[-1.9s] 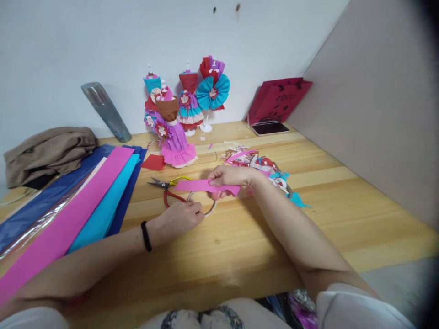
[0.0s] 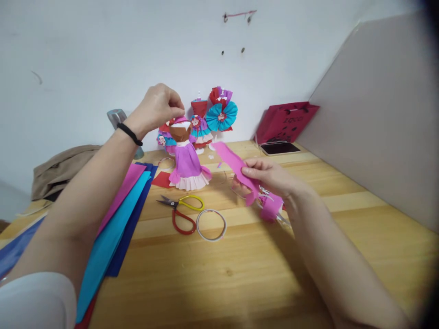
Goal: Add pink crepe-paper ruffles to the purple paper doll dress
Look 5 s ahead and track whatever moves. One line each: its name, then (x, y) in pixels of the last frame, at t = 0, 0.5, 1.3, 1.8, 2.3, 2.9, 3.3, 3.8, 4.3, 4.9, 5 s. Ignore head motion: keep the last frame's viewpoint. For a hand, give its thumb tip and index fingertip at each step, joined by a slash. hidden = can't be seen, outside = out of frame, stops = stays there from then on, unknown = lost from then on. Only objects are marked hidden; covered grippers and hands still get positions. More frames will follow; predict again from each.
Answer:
pink crepe-paper strip: (235, 164) (239, 155) (235, 157) (235, 156) (221, 174) (266, 230) (236, 199) (214, 187) (214, 185) stops
left hand: (182, 111)/(183, 113) (187, 117)/(191, 120) (195, 115)/(194, 119) (193, 115)/(196, 112) (199, 138)/(195, 160) (205, 199)/(203, 194) (208, 219)/(205, 217) (193, 215)/(184, 221) (203, 221)/(200, 220) (193, 213)/(192, 210) (190, 210)/(189, 209)
right hand: (234, 171)/(236, 177) (233, 158)/(231, 164) (231, 160)/(234, 164) (231, 158)/(235, 163) (222, 177)/(223, 181) (252, 233)/(251, 238) (220, 204)/(219, 199) (219, 175)/(221, 173) (214, 173)/(218, 173) (229, 162)/(235, 165) (231, 160)/(235, 164)

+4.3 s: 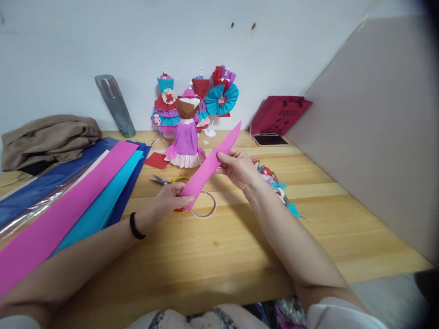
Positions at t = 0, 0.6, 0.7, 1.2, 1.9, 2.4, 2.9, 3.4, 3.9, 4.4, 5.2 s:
pink crepe-paper strip: (211, 165) (209, 164) (209, 163) (215, 167) (222, 186) (217, 202) (231, 199) (255, 195) (216, 201) (216, 196) (217, 191)
thin white tape roll: (202, 204) (202, 204) (202, 204) (202, 204) (202, 204) (202, 204) (203, 205) (206, 201) (197, 192) (189, 185) (194, 183)
left hand: (197, 197)/(193, 198) (187, 190)/(186, 188) (185, 188)/(184, 187) (182, 185)/(178, 187) (184, 193)/(181, 193) (189, 203)/(186, 205) (192, 206)/(194, 209) (199, 209)/(197, 214) (194, 200)/(190, 203) (180, 179)/(180, 198) (181, 186)/(185, 191)
right hand: (212, 153)/(215, 154) (227, 144)/(232, 148) (228, 143)/(231, 147) (239, 159)/(242, 157) (264, 183)/(250, 185) (211, 199)/(203, 192) unknown

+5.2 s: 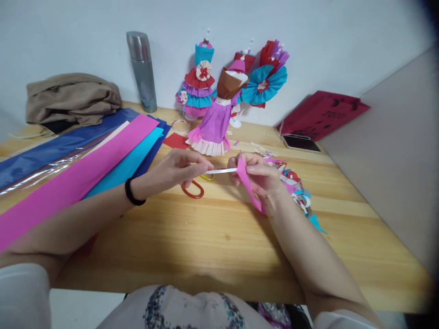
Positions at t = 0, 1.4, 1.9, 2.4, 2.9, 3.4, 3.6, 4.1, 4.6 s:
pink crepe-paper strip: (247, 184) (248, 194) (218, 182) (217, 182) (216, 181) (215, 181) (216, 181) (216, 180) (209, 172)
thin white tape roll: (219, 170) (212, 155) (212, 164) (211, 163) (212, 163) (211, 163) (210, 163) (210, 164) (199, 164)
left hand: (213, 170)/(213, 177) (202, 160)/(193, 171) (207, 168)/(203, 179) (210, 172)/(207, 180) (209, 175)/(206, 183) (202, 177)/(205, 183) (204, 176)/(205, 183) (206, 173)/(204, 182) (198, 171)/(193, 178)
right hand: (247, 169)/(242, 171) (241, 178)/(243, 177) (217, 176)/(220, 182) (215, 173)/(222, 182) (214, 172)/(220, 181) (213, 174)/(216, 182) (212, 173)/(215, 183) (209, 172)/(219, 180) (204, 180)/(206, 172)

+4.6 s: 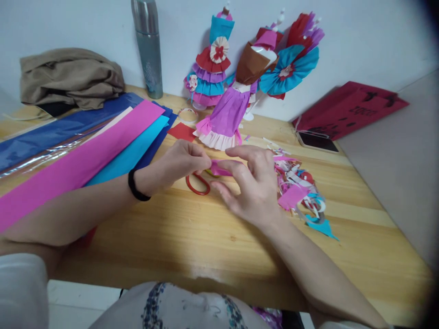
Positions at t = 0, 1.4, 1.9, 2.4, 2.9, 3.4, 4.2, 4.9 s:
pink crepe-paper strip: (219, 169) (224, 167) (226, 164) (226, 162) (223, 170) (223, 168) (226, 174) (229, 170)
thin white tape roll: (211, 160) (218, 151) (214, 142) (215, 142) (215, 147) (216, 153) stops
left hand: (207, 166)/(201, 174) (207, 160)/(206, 171) (204, 158)/(205, 167) (202, 153)/(202, 161) (204, 157)/(202, 165) (207, 161)/(203, 170) (209, 163)/(207, 172) (211, 163)/(207, 173)
right hand: (214, 177)/(216, 168) (240, 154)/(242, 143) (226, 166)/(237, 169) (232, 169)/(242, 175) (225, 168)/(229, 179) (224, 168)/(226, 175) (215, 170)/(215, 175) (221, 165)/(225, 169)

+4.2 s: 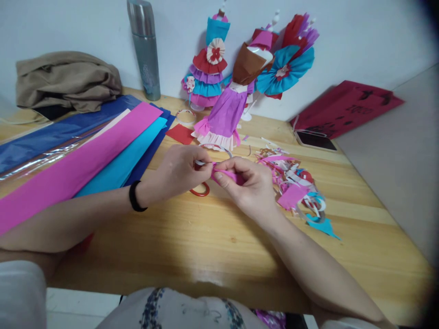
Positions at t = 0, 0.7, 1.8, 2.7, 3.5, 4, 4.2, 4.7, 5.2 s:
pink crepe-paper strip: (225, 175) (228, 171) (235, 175) (234, 173) (236, 175) (234, 179) (233, 180) (235, 177) (236, 177)
thin white tape roll: (215, 155) (214, 156) (221, 155) (220, 146) (219, 146) (220, 153) stops
left hand: (208, 164)/(206, 173) (210, 164)/(206, 175) (212, 165)/(209, 177) (211, 160)/(216, 168) (212, 161)/(212, 170) unknown
right hand: (214, 171)/(214, 176) (220, 166)/(224, 170) (223, 167)/(221, 174) (226, 167)/(227, 174) (223, 170)/(223, 178) (222, 174)/(220, 182) (220, 175)/(219, 182) (221, 171)/(221, 179) (222, 170)/(220, 177)

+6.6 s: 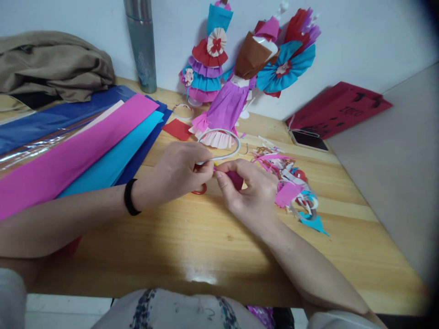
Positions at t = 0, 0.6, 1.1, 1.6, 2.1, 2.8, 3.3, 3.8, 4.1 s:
pink crepe-paper strip: (233, 179) (234, 177) (233, 177) (233, 177) (233, 178) (220, 171) (228, 164) (213, 170) (209, 171)
thin white tape roll: (219, 144) (220, 147) (220, 147) (220, 146) (220, 148) (217, 155) hidden hidden hidden
left hand: (208, 162)/(196, 178) (208, 163)/(195, 180) (208, 164)/(195, 180) (207, 167)/(197, 182) (206, 168)/(195, 181) (209, 161)/(204, 173) (199, 157)/(189, 166) (198, 162)/(191, 173) (198, 164)/(192, 176)
right hand: (218, 170)/(216, 179) (218, 166)/(217, 175) (218, 166)/(217, 175) (218, 166)/(217, 175) (217, 165)/(229, 177) (219, 162)/(224, 168) (219, 172)/(225, 158) (213, 174)/(208, 173) (211, 172)/(207, 174)

